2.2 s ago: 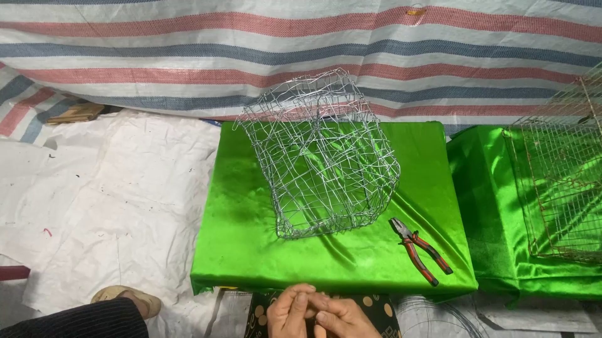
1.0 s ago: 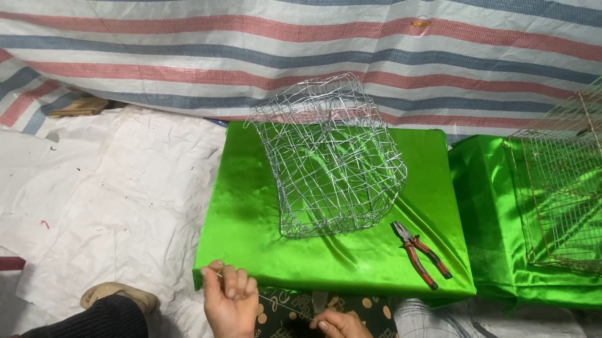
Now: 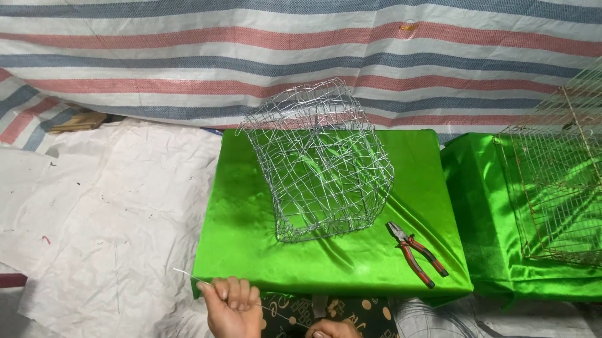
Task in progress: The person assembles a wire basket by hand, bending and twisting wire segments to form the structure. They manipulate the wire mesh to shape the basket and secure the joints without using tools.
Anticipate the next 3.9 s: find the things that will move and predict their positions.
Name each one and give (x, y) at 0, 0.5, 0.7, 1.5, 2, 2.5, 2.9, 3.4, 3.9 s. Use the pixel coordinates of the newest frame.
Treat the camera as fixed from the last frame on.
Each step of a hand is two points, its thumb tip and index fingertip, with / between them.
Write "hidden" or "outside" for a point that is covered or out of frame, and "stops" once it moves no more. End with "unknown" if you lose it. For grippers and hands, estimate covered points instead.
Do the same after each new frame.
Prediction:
long thin wire strand: (235, 296) (201, 287) (189, 294) (171, 270) (193, 242) (184, 241) (201, 218) (199, 224) (222, 239)
left hand: (199, 286)/(227, 300) (202, 294)/(230, 303) (208, 301)/(236, 310) (202, 287)/(229, 299) (262, 296)/(284, 303) (263, 284)/(278, 281) (313, 307)/(318, 302) (295, 295)/(298, 291) (312, 295)/(315, 293)
right hand: (311, 329)/(306, 335) (317, 326)/(311, 329) (316, 327)/(310, 332) (316, 324)/(310, 332) (316, 315)/(312, 327) (315, 319)/(311, 328) (318, 322)/(311, 324) (321, 320)/(318, 328) (334, 318)/(326, 320)

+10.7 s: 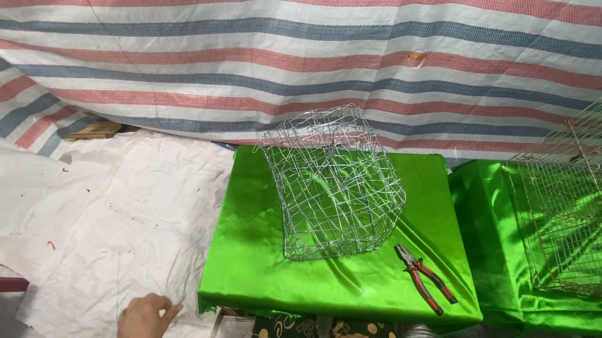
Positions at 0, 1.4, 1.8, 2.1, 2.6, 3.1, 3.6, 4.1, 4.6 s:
left hand: (182, 306)/(168, 308) (342, 245)/(332, 231) (352, 247)/(349, 225) (338, 240)/(348, 228) (334, 242)/(356, 223) (333, 242)/(355, 223) stops

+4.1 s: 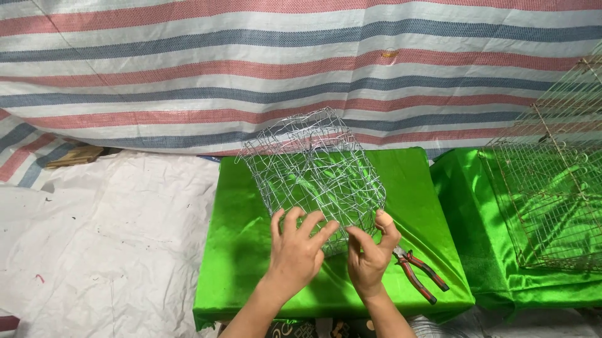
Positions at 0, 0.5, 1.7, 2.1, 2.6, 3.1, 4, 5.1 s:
left hand: (313, 244)/(334, 223) (311, 245)/(332, 221) (313, 242)/(329, 226) (333, 251)/(324, 237) (333, 248)/(326, 237) (336, 248)/(328, 237) (344, 213)/(361, 210) (348, 211)/(362, 208)
right hand: (350, 230)/(348, 227) (343, 233)/(341, 236) (343, 233)/(349, 235) (338, 233)/(341, 230) (343, 237)/(345, 233) (352, 231)/(365, 218) (351, 226)/(375, 212) (371, 233)/(382, 225)

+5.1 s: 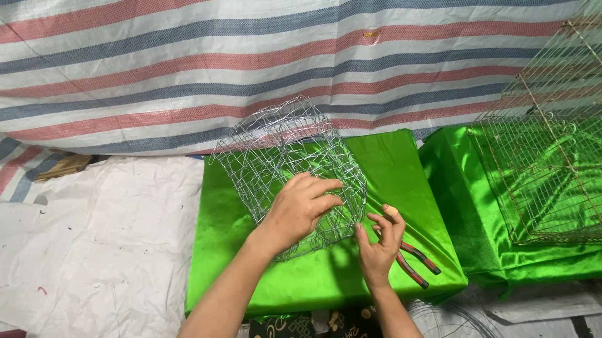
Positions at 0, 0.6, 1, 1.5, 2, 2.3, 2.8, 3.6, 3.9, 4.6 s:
left hand: (329, 205)/(343, 201) (334, 203)/(340, 201) (337, 206)/(340, 201) (335, 201)/(341, 200) (336, 199)/(340, 202) (338, 198)/(339, 200) (337, 202)/(338, 199) (329, 214)/(343, 199) (331, 214)/(344, 197) (325, 214)/(326, 215)
right hand: (358, 224)/(368, 216) (358, 210)/(361, 209) (337, 233)/(351, 227) (335, 227)/(357, 216) (337, 225)/(346, 218) (337, 221)/(352, 214) (323, 227)/(340, 216) (327, 220)/(347, 205) stops

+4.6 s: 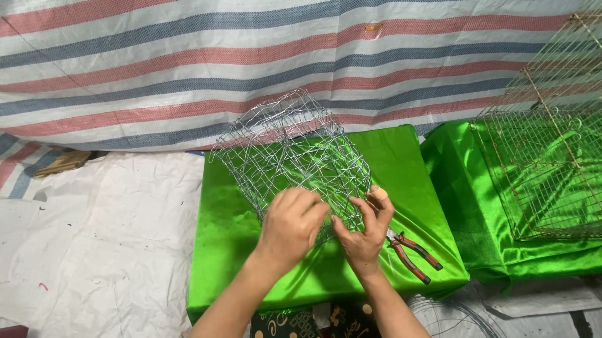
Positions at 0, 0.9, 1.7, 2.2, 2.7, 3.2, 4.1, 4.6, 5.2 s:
left hand: (327, 209)/(328, 210) (333, 218)/(337, 202) (328, 216)/(328, 214) (321, 214)/(335, 200) (322, 219)/(334, 207) (318, 229)/(321, 223) (324, 249)/(310, 223) (328, 245)/(317, 223) (318, 259)/(311, 242)
right hand: (332, 213)/(351, 200) (340, 214)/(352, 199) (322, 218)/(332, 220) (327, 218)/(330, 222) (356, 222)/(359, 217) (324, 255)/(324, 245) (309, 242)/(318, 230) (309, 239)/(306, 238) (321, 252)/(318, 239)

